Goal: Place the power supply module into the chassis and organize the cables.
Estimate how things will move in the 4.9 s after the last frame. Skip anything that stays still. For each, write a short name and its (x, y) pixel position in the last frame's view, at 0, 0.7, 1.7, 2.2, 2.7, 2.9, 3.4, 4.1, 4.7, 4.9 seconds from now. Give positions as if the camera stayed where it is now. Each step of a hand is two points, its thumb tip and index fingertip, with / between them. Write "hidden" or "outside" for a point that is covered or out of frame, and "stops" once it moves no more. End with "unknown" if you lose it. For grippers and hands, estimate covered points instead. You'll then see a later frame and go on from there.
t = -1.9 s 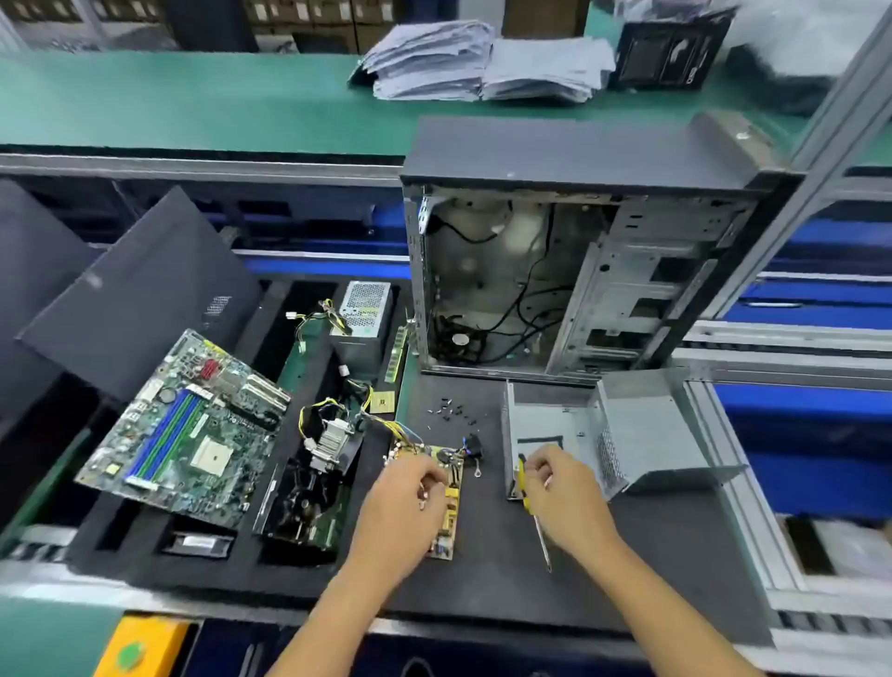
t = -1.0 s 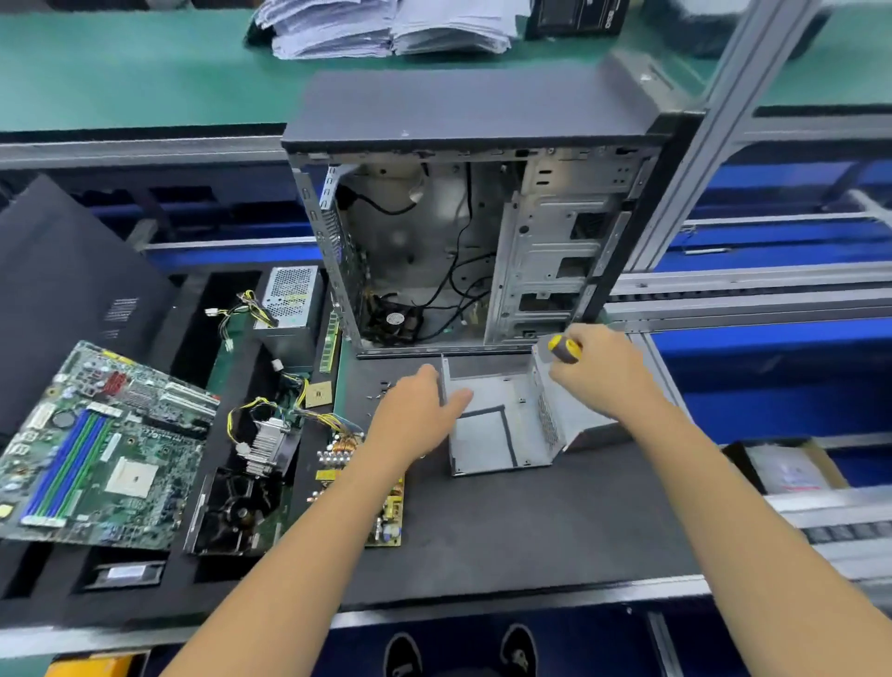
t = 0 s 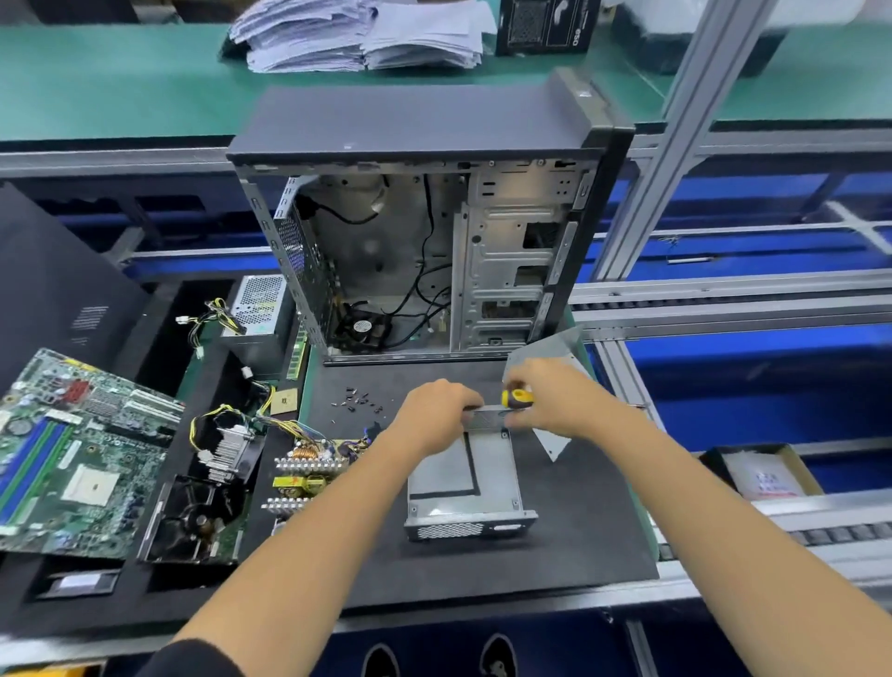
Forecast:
yellow-handled screwdriver: (521, 398) (460, 395) (422, 350) (482, 340) (476, 346) (495, 347) (480, 307) (518, 322) (518, 353) (512, 369)
power supply circuit board with cables: (318, 482) (311, 499) (297, 451) (341, 416) (393, 418) (412, 410) (426, 432) (448, 437) (467, 466) (463, 470)
vented metal power supply housing base: (467, 477) (448, 471) (457, 482) stops
left hand: (460, 409)/(476, 407) (315, 534)/(331, 452) (304, 461)/(323, 384) (313, 408)/(361, 358) (353, 397)/(409, 377) (364, 386)/(421, 377) (391, 407)/(433, 415) (426, 415)/(448, 425) (446, 439)/(485, 437) (448, 446)/(479, 448)
right hand: (505, 417)/(510, 398) (446, 401)/(440, 405) (397, 358)/(435, 363) (428, 306)/(428, 326) (402, 300)/(431, 326) (415, 297)/(428, 332) (461, 335)/(470, 328) (512, 339)/(528, 336) (518, 364)/(525, 359) (508, 380)/(520, 372)

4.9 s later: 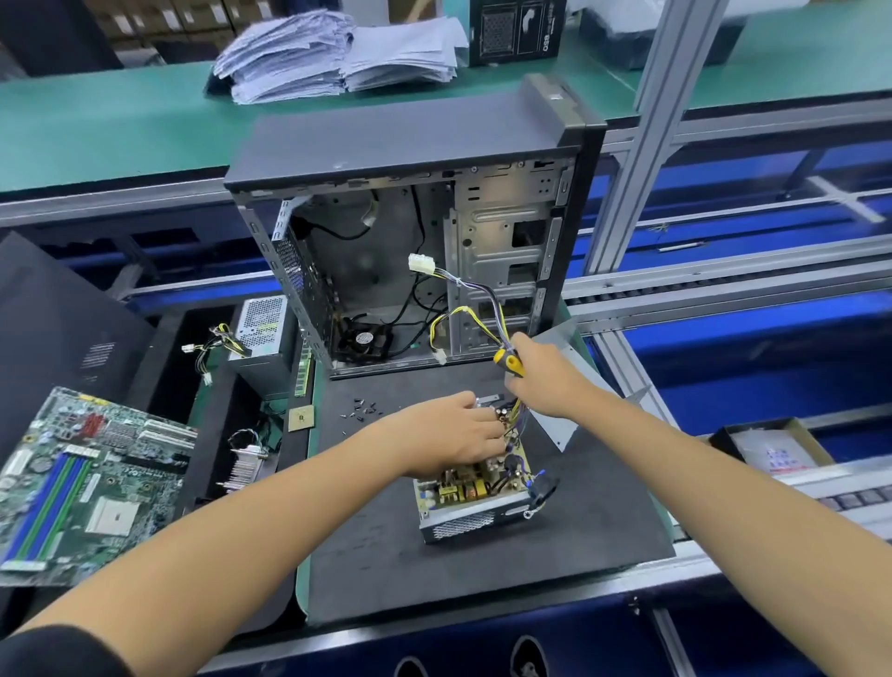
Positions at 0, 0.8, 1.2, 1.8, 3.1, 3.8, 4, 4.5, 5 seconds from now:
yellow-handled screwdriver: (513, 364) (499, 375) (517, 374) (530, 375) (536, 393) (527, 393) (520, 390) (482, 383) (473, 384)
left hand: (458, 444)/(488, 443) (439, 455)/(463, 457) (436, 458)/(462, 461) (453, 446)/(476, 453) (455, 396)/(458, 382) (456, 403)/(441, 420) (455, 404)/(444, 421) (425, 412)/(447, 398) (427, 479)/(484, 425)
right hand: (510, 376)/(520, 367) (488, 376)/(497, 369) (508, 380)/(516, 385) (515, 375)/(517, 380) (503, 381)/(505, 391) (487, 383)/(498, 391) (482, 385)/(490, 386) (471, 406)/(493, 387) (472, 404)/(481, 393)

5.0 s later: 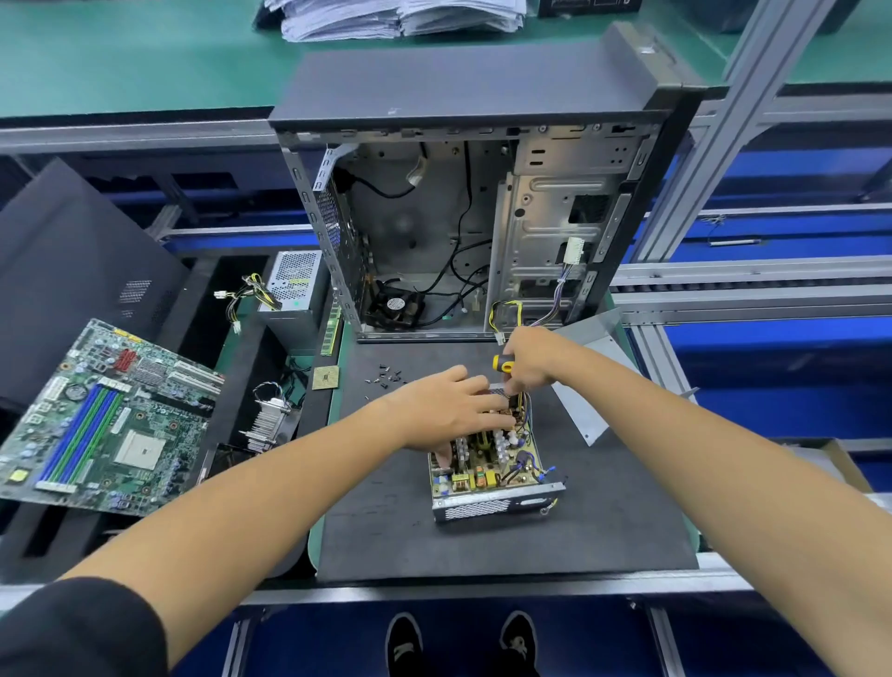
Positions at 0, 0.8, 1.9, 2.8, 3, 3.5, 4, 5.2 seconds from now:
yellow-handled screwdriver: (506, 366) (501, 366) (499, 364) (553, 409) (593, 434) (605, 467) (592, 458) (582, 452)
left hand: (447, 457)/(513, 409) (454, 446)/(498, 419) (456, 441)/(504, 420) (525, 468)/(555, 477) (517, 471)/(548, 468) (519, 466)/(548, 464) (525, 448)/(541, 446) (545, 471)/(504, 475)
right hand: (503, 386)/(512, 376) (502, 387)/(515, 374) (504, 387)/(519, 372) (569, 439)/(566, 446) (569, 449)/(572, 457) (560, 481)/(563, 483) (553, 461)/(548, 460) (525, 448)/(527, 455)

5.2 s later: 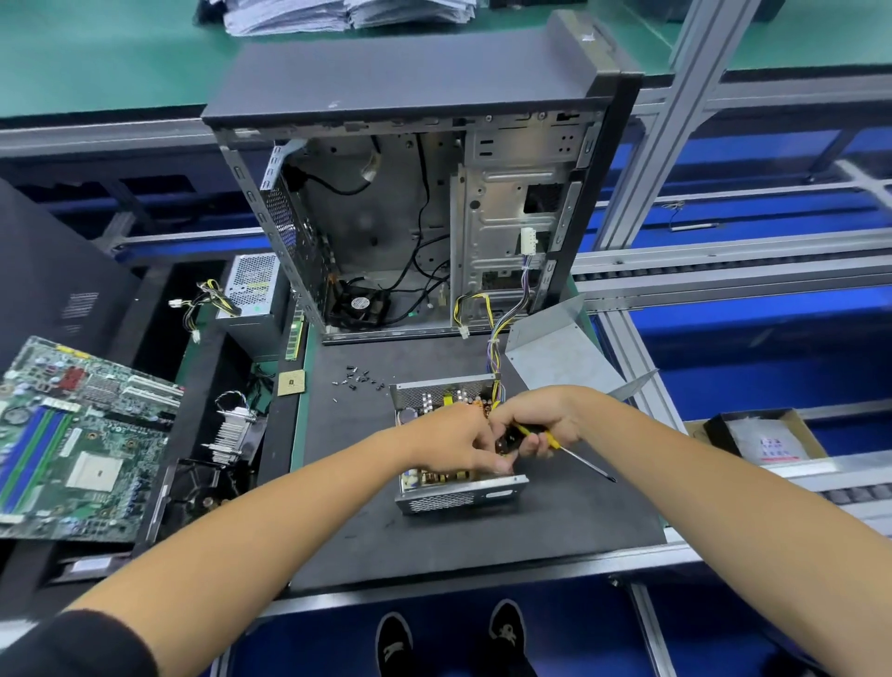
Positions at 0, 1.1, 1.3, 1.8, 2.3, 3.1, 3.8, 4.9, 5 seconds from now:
yellow-handled screwdriver: (549, 440) (568, 432) (569, 435) (573, 443) (564, 436) (547, 441) (556, 443) (503, 418) (495, 388)
left hand: (513, 461)/(474, 468) (480, 469)/(467, 479) (494, 427)/(494, 426) (501, 441)/(497, 444) (500, 434)/(495, 438) (473, 469)/(475, 469) (461, 448)/(464, 452) (401, 363)/(395, 370) (359, 358)/(360, 362)
right hand: (494, 440)/(496, 447) (515, 447)/(520, 440) (527, 460)/(527, 446) (509, 463)/(519, 458) (515, 459)/(521, 457) (494, 448)/(503, 450) (496, 464)/(509, 456) (492, 457)/(526, 443) (491, 410)/(512, 414)

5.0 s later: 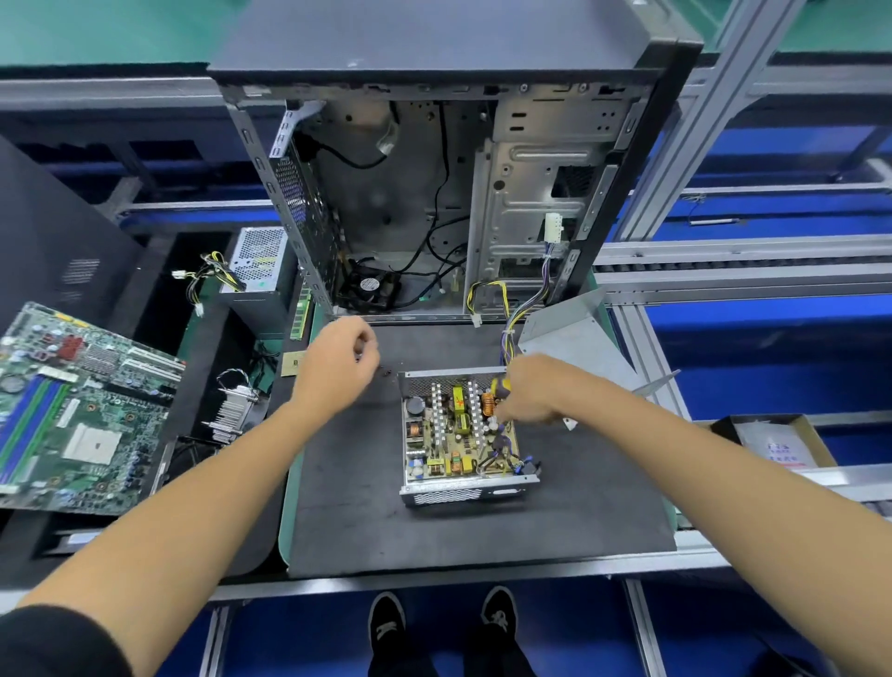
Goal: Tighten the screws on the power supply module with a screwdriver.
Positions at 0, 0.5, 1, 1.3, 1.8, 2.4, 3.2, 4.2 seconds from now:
yellow-handled screwdriver: (509, 382) (420, 284) (414, 306) (420, 304) (420, 288) (423, 301) (453, 296) (503, 329)
small screw: hidden hidden hidden hidden (396, 329) (398, 344) (431, 355) (479, 396)
left hand: (367, 343)/(368, 347) (328, 366)/(336, 363) (386, 362)/(388, 358) (388, 364)/(387, 365) (392, 339)/(391, 331) (393, 351)/(396, 344) (425, 363)/(436, 349) (470, 375)/(475, 365)
right hand: (503, 405)/(526, 411) (401, 245)/(434, 279) (407, 291)/(424, 302) (411, 292)/(428, 301) (414, 274)/(426, 285) (414, 285)/(424, 299) (438, 280)/(454, 295) (491, 317)/(506, 333)

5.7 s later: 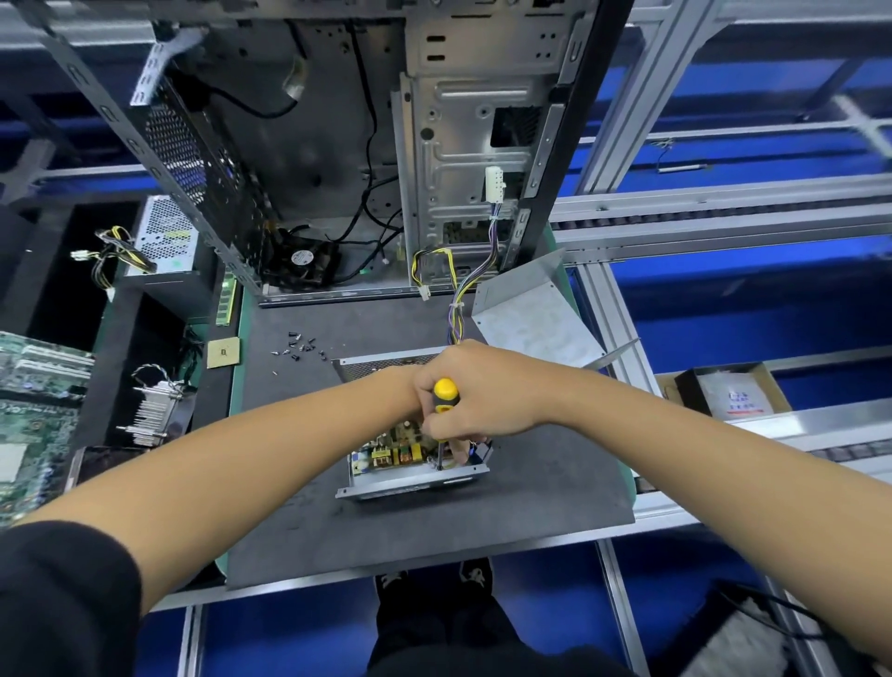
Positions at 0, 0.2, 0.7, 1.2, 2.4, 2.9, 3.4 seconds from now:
yellow-handled screwdriver: (443, 408) (450, 411) (454, 412) (460, 406) (467, 421) (469, 426) (476, 423)
right hand: (434, 414)/(441, 416) (436, 419)/(443, 418) (441, 423)/(446, 421) (444, 419)/(447, 418) (447, 435)/(447, 436) (444, 440)/(447, 439) (453, 437)/(453, 438)

